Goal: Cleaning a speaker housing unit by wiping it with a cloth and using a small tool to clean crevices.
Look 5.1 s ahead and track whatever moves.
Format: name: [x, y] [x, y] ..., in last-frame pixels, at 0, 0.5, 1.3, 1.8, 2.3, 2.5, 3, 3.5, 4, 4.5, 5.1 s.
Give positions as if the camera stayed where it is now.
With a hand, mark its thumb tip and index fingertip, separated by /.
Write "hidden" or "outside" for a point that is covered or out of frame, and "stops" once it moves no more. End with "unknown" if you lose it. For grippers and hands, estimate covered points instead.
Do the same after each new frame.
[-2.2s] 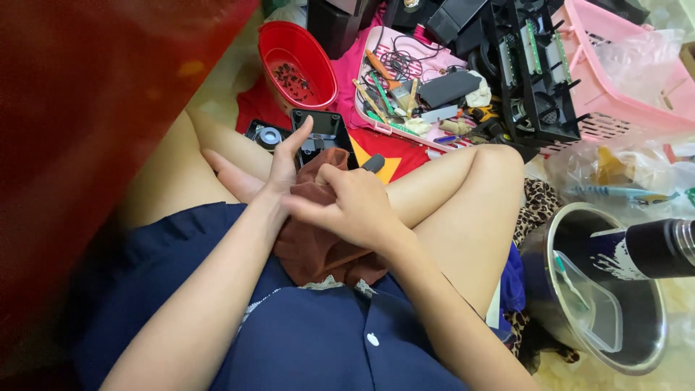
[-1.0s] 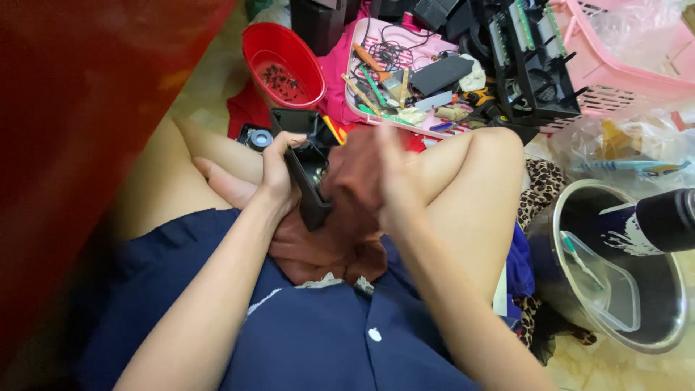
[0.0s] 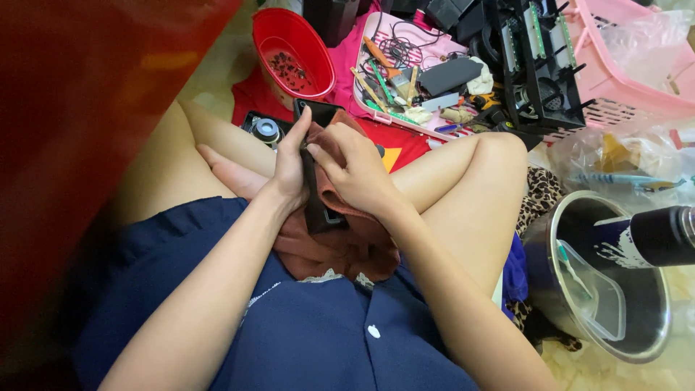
black speaker housing: [315, 169] [319, 168] [323, 171] [322, 158] [322, 141] [320, 140] [315, 164] [340, 183] [331, 206] [327, 209] [337, 191]
brown cloth: [337, 163] [350, 156] [357, 163] [331, 175] [326, 174] [326, 177] [348, 185] [375, 123] [328, 134] [328, 136] [366, 139]
left hand: [300, 108]/[319, 141] [300, 106]/[336, 125] [317, 99]/[353, 127] [311, 105]/[327, 143] [304, 100]/[315, 143] [303, 102]/[321, 138] [308, 98]/[341, 137] [328, 119]/[362, 133] [317, 118]/[346, 136] [309, 123]/[336, 141] [322, 105]/[356, 130]
right hand: [310, 151]/[320, 152] [354, 133]/[340, 131] [358, 132]/[346, 134] [316, 162]/[329, 165] [301, 188]/[321, 193] [303, 194]/[322, 197] [322, 187]/[337, 154] [396, 79]/[383, 89] [296, 140]/[319, 124] [301, 144]/[328, 156] [373, 110]/[370, 128]

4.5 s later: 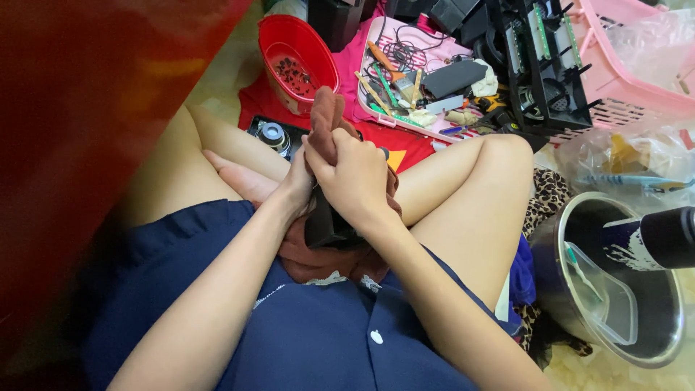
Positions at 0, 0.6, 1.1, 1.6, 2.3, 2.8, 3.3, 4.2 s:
black speaker housing: [330, 212] [340, 194] [339, 211] [343, 213] [344, 209] [340, 198] [348, 144] [331, 239]
brown cloth: [331, 139] [369, 142] [339, 139] [339, 141] [347, 152] [381, 148] [310, 158] [317, 149]
left hand: [313, 126]/[339, 144] [325, 108]/[359, 132] [318, 113]/[350, 131] [319, 105]/[348, 131] [322, 108]/[359, 130] [314, 110]/[353, 135] [345, 140]/[326, 110] [334, 129]/[350, 129]
right hand: [304, 147]/[331, 159] [375, 113]/[373, 131] [307, 153]/[319, 142] [315, 163]/[324, 157] [326, 152]/[332, 159] [420, 109]/[394, 114] [285, 212]/[289, 139] [304, 179]/[314, 131]

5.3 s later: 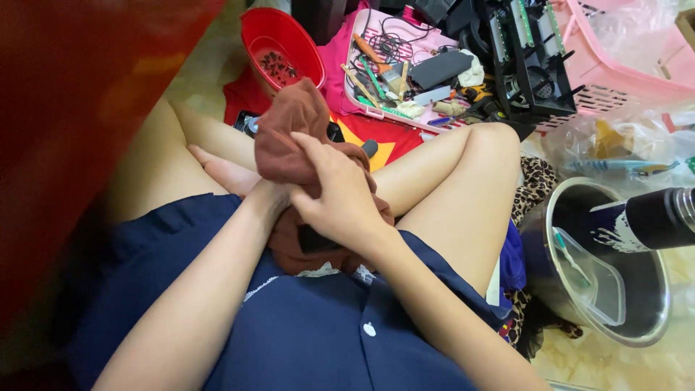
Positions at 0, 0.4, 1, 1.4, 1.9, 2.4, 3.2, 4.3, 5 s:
black speaker housing: [316, 234] [332, 214] [324, 226] [324, 228] [331, 215] [334, 193] [330, 232] [342, 190] [336, 213]
brown cloth: [299, 143] [330, 149] [308, 133] [310, 136] [322, 135] [372, 132] [322, 142] [389, 161] [302, 118]
left hand: [305, 114]/[332, 115] [300, 110]/[331, 120] [294, 102]/[332, 110] [303, 114]/[334, 124] [306, 121]/[333, 133] [296, 98]/[338, 114] [300, 105]/[348, 115] [305, 118]/[334, 130] [314, 127]/[316, 140]
right hand: [294, 194]/[292, 134] [322, 142]/[316, 122] [293, 165]/[307, 142] [297, 165]/[317, 168] [305, 143]/[316, 151] [393, 99]/[372, 107] [290, 178]/[311, 161] [377, 134]/[372, 135] [306, 158]/[314, 165]

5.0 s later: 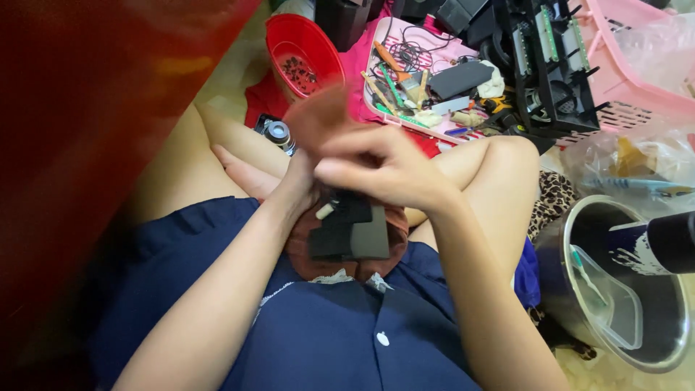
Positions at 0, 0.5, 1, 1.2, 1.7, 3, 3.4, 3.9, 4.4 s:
black speaker housing: [350, 217] [358, 225] [361, 220] [363, 223] [368, 226] [371, 229] [353, 225] [361, 265] [361, 266]
brown cloth: [324, 122] [321, 162] [333, 159] [341, 157] [379, 194] [389, 191] [419, 148] [340, 186] [344, 190]
left hand: [331, 131]/[332, 144] [331, 127]/[340, 143] [332, 123]/[348, 145] [334, 123]/[353, 147] [349, 130]/[366, 167] [369, 184]/[365, 180] [355, 154]/[356, 158] [339, 145]/[336, 156] [344, 145]/[339, 156]
right hand: [325, 162]/[333, 169] [312, 166]/[323, 139] [330, 167]/[338, 147] [333, 164]/[343, 150] [361, 152]/[359, 158] [380, 149]/[374, 160] [458, 117]/[444, 143] [309, 201]/[305, 151] [292, 210]/[309, 151]

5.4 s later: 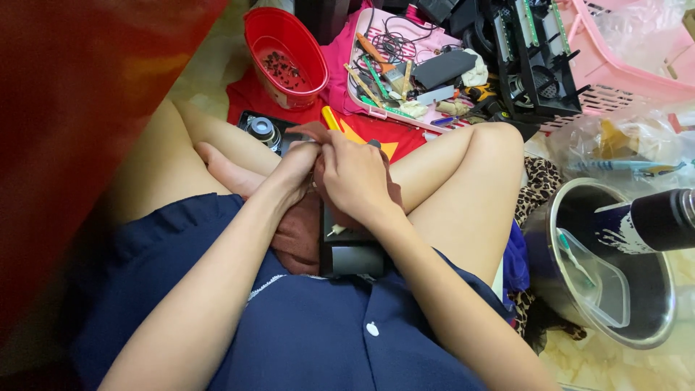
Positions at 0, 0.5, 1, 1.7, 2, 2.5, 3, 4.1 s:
black speaker housing: [351, 235] [352, 228] [353, 230] [354, 218] [346, 259] [345, 247] [353, 224] [353, 227]
brown cloth: [342, 168] [348, 180] [348, 179] [382, 164] [334, 179] [347, 175] [365, 200] [385, 199]
left hand: [332, 147]/[335, 152] [335, 151]/[331, 150] [333, 158]/[333, 157] [349, 142]/[340, 148] [331, 145]/[338, 155] [335, 158]/[336, 161] [343, 158]/[336, 157] [355, 153]/[350, 163]
right hand: [326, 146]/[327, 142] [342, 131]/[346, 143] [341, 134]/[345, 146] [389, 110]/[379, 115] [286, 175]/[293, 127] [295, 156]/[294, 146] [342, 134]/[340, 152] [332, 142]/[343, 157]

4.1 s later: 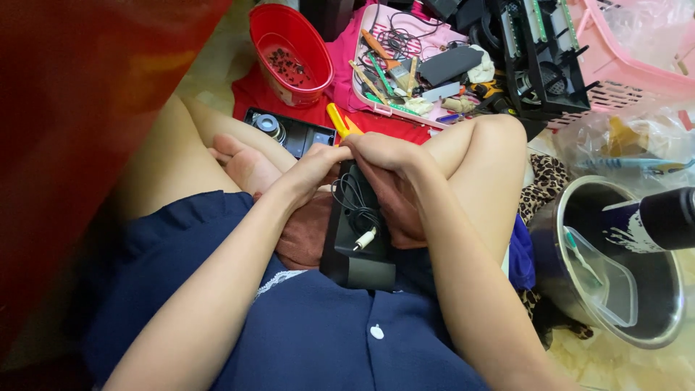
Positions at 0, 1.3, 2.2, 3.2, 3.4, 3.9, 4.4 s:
brown cloth: [391, 198] [391, 199] [404, 173] [385, 203] [386, 203] [384, 203] [391, 204]
right hand: [338, 139]/[348, 155] [360, 128]/[364, 158] [439, 110]/[416, 119] [359, 139]/[356, 164] [358, 138]/[354, 162] [357, 139]/[353, 163] [363, 137]/[362, 162]

